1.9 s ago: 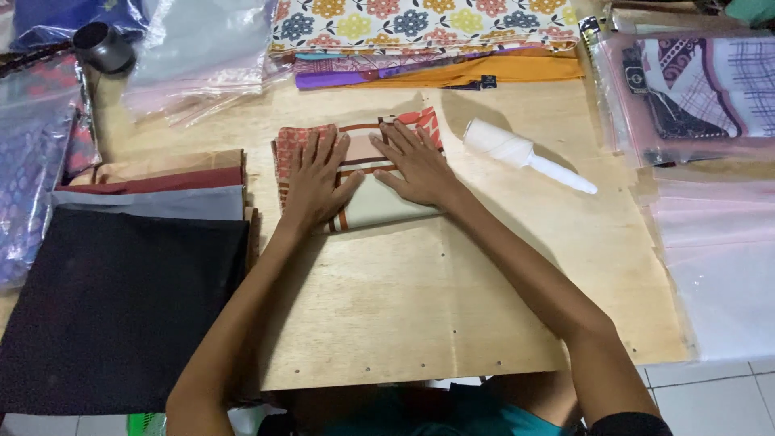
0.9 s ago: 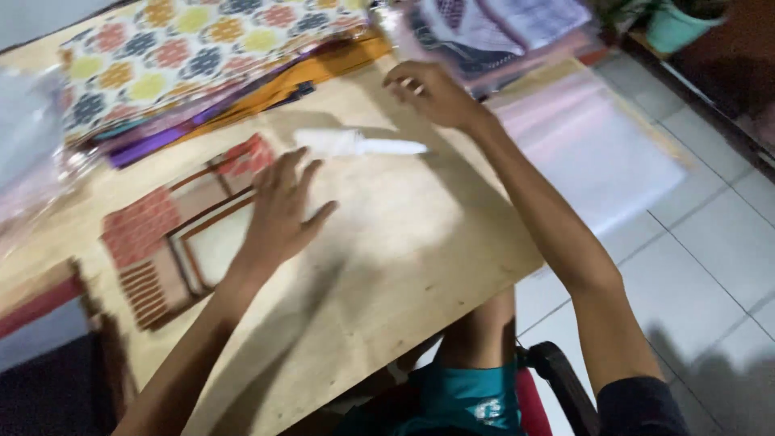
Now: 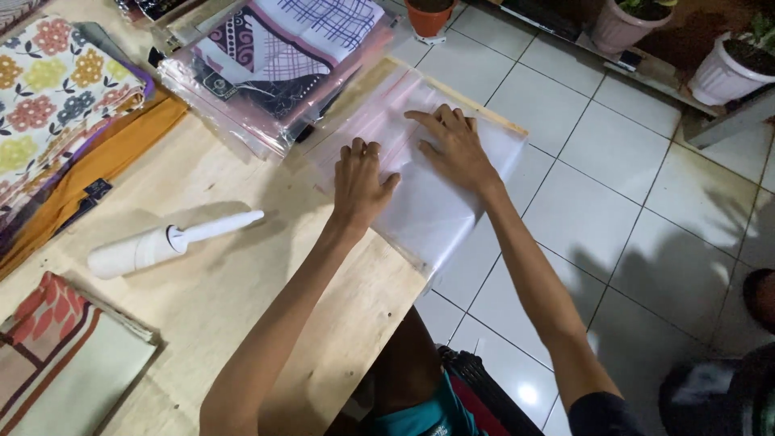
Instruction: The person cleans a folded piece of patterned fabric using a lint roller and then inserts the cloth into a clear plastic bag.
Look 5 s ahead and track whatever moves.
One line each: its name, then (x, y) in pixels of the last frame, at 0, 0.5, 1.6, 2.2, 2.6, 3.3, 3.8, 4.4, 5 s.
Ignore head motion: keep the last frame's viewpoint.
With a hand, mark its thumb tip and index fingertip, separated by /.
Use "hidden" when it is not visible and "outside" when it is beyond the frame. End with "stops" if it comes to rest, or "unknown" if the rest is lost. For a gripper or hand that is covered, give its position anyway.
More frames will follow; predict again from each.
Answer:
clear plastic zip bag: (424, 176) (420, 174) outside (68, 363) (101, 354) (93, 371) (66, 392) (25, 423) outside
stack of clear plastic bags: (421, 172) (421, 172) (421, 172) (421, 172) (420, 168) (416, 165) (430, 166) (297, 280) (297, 280)
left hand: (395, 178)/(378, 155) (397, 176)/(389, 165) outside outside outside outside outside outside outside
right hand: (423, 144)/(408, 115) (426, 141)/(413, 119) outside (154, 412)/(113, 419) (409, 240)/(408, 197) (381, 221)/(379, 205) (367, 131)/(366, 136) outside outside

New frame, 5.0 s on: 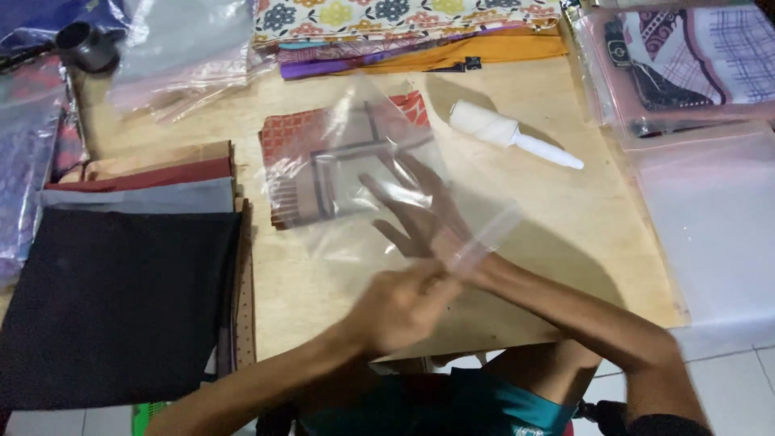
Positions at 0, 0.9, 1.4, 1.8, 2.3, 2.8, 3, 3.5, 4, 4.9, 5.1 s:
folded red and cream patterned cloth: (351, 160) (351, 160) (352, 154) (360, 152) (373, 225) (372, 216) (372, 216) (565, 163) (505, 239) (421, 181) (411, 181)
clear plastic zip bag: (381, 182) (156, 83) (143, 87) (132, 94) (152, 104) (167, 102) (187, 94) (362, 145) (356, 153) (419, 175) (413, 174)
left hand: (443, 287)/(460, 283) outside (26, 16)/(18, 47) (8, 24)/outside (36, 43)/outside (70, 40)/(22, 49) (98, 35)/(35, 24) (362, 117)/(351, 119) (440, 165)/(454, 128) (487, 248)/(518, 242) (487, 249)/(526, 234)
right hand: (380, 227)/(367, 182) (349, 185)/(365, 155) (363, 183)/(342, 183) (382, 167)/(352, 161) (378, 264)/(359, 250) (352, 233)/(367, 212) (360, 228)/(363, 209) (557, 183)/(572, 190) (483, 210)/(490, 216) (364, 139)/(376, 127) (350, 143)/(371, 118)

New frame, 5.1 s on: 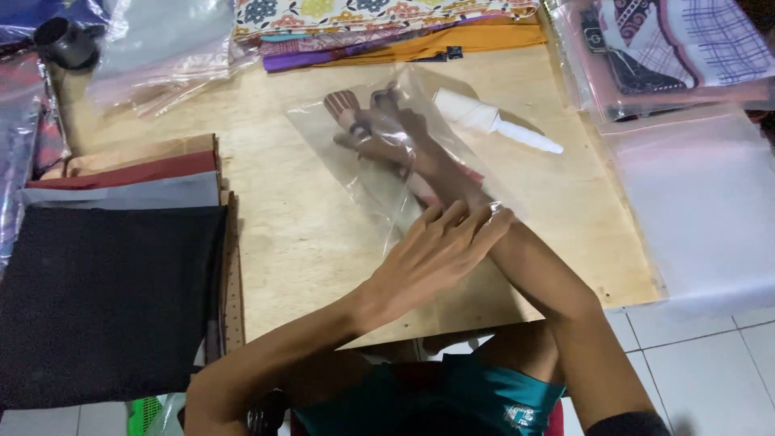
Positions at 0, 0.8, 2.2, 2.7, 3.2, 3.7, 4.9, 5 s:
folded red and cream patterned cloth: (394, 176) (393, 192) (393, 185) (386, 188) (386, 180) (386, 183) (380, 190) (380, 191)
clear plastic zip bag: (394, 167) (402, 191) (401, 194) (397, 200) (397, 192) (397, 191) (392, 196) (396, 201)
left hand: (466, 237)/(501, 221) (446, 261)/(470, 230) (382, 192)/(369, 140) (323, 162)/(284, 140) (435, 292)/(430, 231) (393, 283)/(400, 278) (370, 294)/(358, 288) (354, 296)/(340, 271)
right hand: (331, 138)/(352, 113) (402, 177)/(402, 155) (379, 169)/(363, 122) (404, 184)/(394, 143) (477, 253)/(497, 267) (428, 295)/(415, 266) (376, 281)/(361, 231) (375, 271)/(361, 230)

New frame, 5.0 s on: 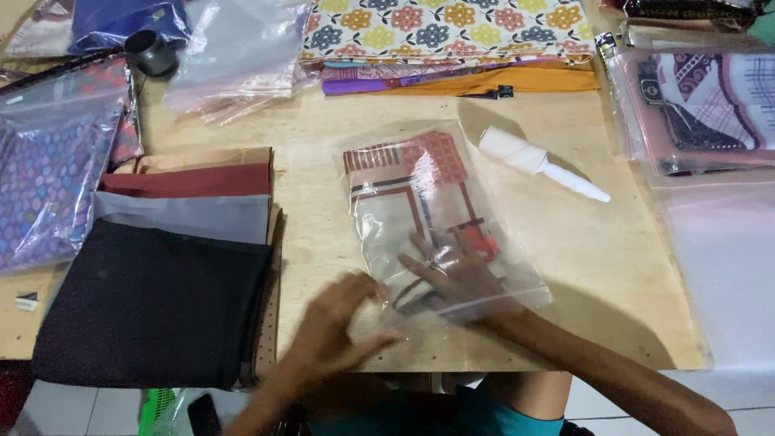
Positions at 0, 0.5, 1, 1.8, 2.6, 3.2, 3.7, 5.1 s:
folded black cloth: (155, 308) (146, 307) (155, 285) (140, 283) (164, 259) (164, 263) stops
folded grey cloth: (182, 217) (182, 217) (182, 217) (109, 182) (255, 134) (233, 133) hidden hidden
left hand: (390, 321)/(379, 295) (249, 241)/(230, 246) (248, 180)/(233, 190) (198, 174)/(188, 209) (253, 119)/(235, 128) (194, 169)/(167, 163) (189, 126)/(145, 96) (440, 233)/(429, 188)
right hand: (408, 297)/(401, 256) (430, 275)/(416, 250) (435, 273)/(408, 245) (443, 283)/(410, 242) (440, 286)/(418, 251) (416, 304)/(418, 239) (425, 266)/(431, 216) (434, 254)/(433, 213)

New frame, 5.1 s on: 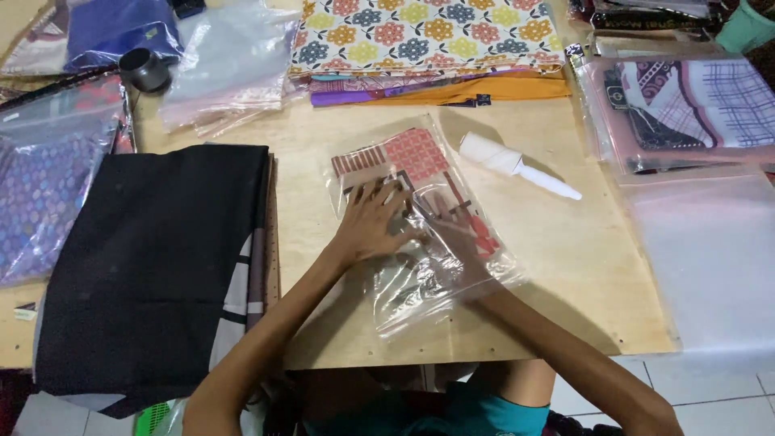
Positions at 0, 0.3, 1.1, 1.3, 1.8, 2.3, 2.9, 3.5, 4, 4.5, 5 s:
folded red and cream patterned cloth: (414, 212) (412, 216) (411, 218) (411, 218) (411, 218) (411, 218) (411, 218) (410, 218) (398, 258) (400, 275) (402, 280)
clear plastic zip bag: (420, 226) (418, 231) (417, 232) (417, 232) (417, 232) (417, 232) (417, 235) (420, 237) (409, 267) (413, 277) (413, 278)
left hand: (424, 234)/(413, 191) (427, 191)/(412, 145) (400, 183)/(387, 147) (402, 182)/(386, 144) (404, 192)/(375, 163) (412, 204)/(392, 168) (422, 224)/(398, 183) (421, 241)/(397, 202) (423, 277)/(418, 220) (424, 253)/(425, 209) (423, 255)/(429, 207)
right hand: (420, 254)/(418, 215) (431, 337)/(421, 336) (393, 178)/(389, 150) (392, 177)/(387, 148) (402, 183)/(400, 150) (401, 200)/(387, 170) (400, 211)/(387, 184) (409, 202)/(396, 171) (456, 249)/(424, 195) (432, 324)/(434, 269) (427, 327)/(434, 268)

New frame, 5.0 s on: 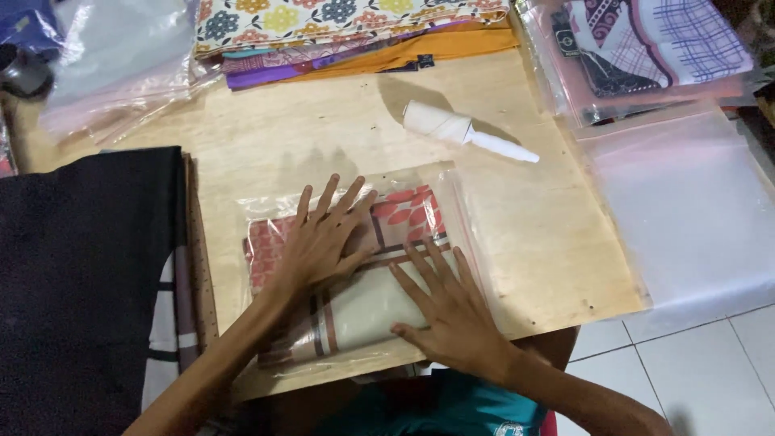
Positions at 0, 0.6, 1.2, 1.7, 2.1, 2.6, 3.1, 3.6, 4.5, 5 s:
folded red and cream patterned cloth: (354, 276) (354, 276) (354, 276) (354, 276) (356, 283) (359, 290) (354, 299) stops
clear plastic zip bag: (366, 274) (366, 274) (366, 274) (370, 281) (366, 281) (367, 286) (367, 299) stops
left hand: (376, 246)/(375, 192) (377, 250)/(393, 210) (375, 252)/(390, 212) (427, 209)/(427, 177) (443, 189)/(445, 176) (460, 204)/(467, 193) (479, 228)/(483, 219) (478, 218)/(475, 225) (482, 229)/(474, 234) (484, 229)/(472, 232)
right hand: (387, 328)/(387, 262) (360, 345)/(357, 284) (416, 371)/(407, 317) (486, 336)/(499, 307) (497, 343)/(503, 330) (493, 348)/(507, 351) (468, 386)/(465, 381) (466, 388)/(473, 396) (471, 379)/(473, 376) (472, 369)/(480, 385)

